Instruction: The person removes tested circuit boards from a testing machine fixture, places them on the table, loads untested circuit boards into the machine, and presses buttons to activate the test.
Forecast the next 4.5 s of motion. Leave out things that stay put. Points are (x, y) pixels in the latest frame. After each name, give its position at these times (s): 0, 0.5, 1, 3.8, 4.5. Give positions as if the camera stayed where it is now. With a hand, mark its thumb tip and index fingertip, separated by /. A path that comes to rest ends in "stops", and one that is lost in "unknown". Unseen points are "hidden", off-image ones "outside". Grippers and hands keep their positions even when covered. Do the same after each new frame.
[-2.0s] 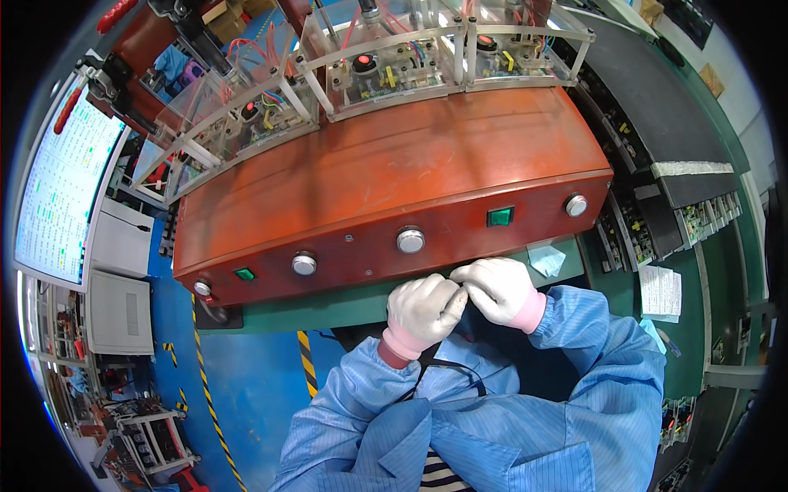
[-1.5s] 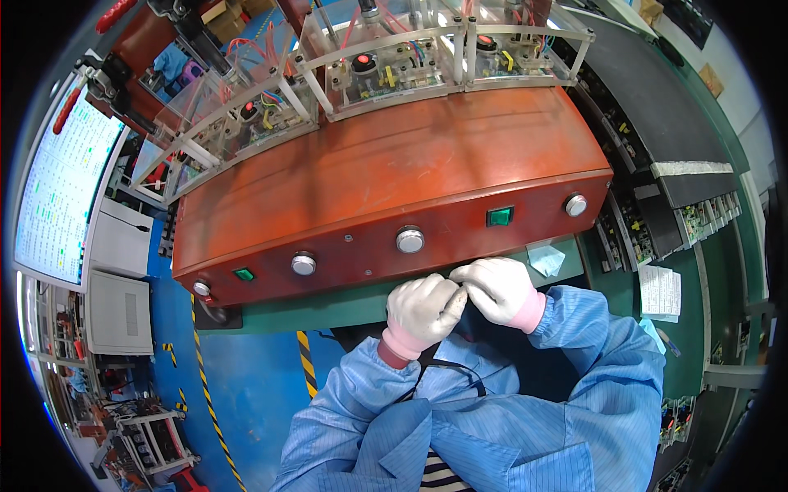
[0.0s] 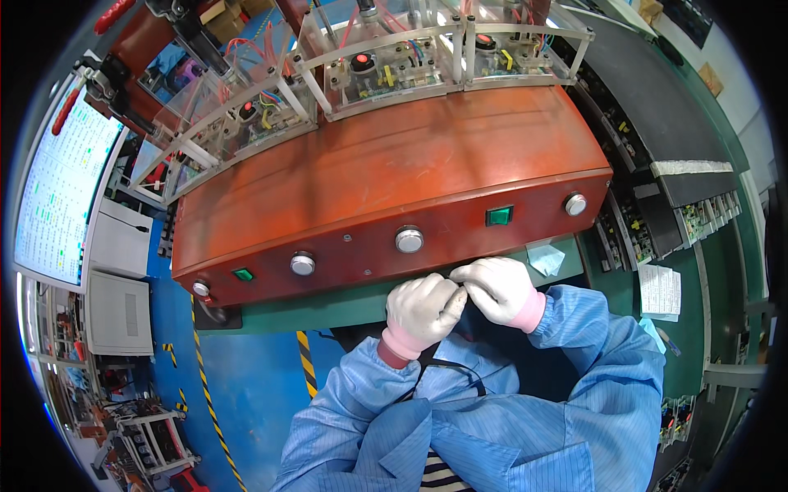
left hand: (463, 292)/(450, 294) (462, 293)/(450, 294) (462, 293)/(450, 294) (462, 293)/(450, 294) (459, 272)/(455, 272)
right hand: (466, 286)/(456, 275) (466, 286)/(454, 274) (467, 286)/(455, 272) (467, 286)/(454, 272) (475, 393)/(464, 403)

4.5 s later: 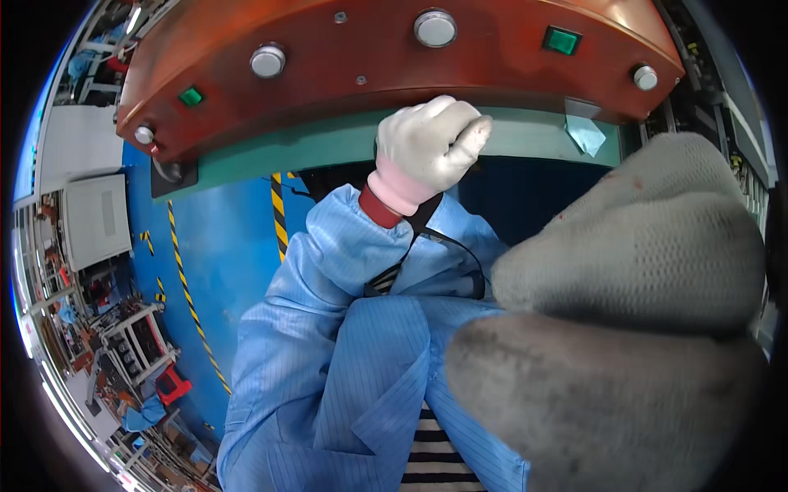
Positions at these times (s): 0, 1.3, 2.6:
left hand: (478, 126)/(472, 126) (489, 130)/(480, 132) (481, 140)/(468, 144)
right hand: (503, 293)/(489, 307) (676, 460)/(665, 460) unknown

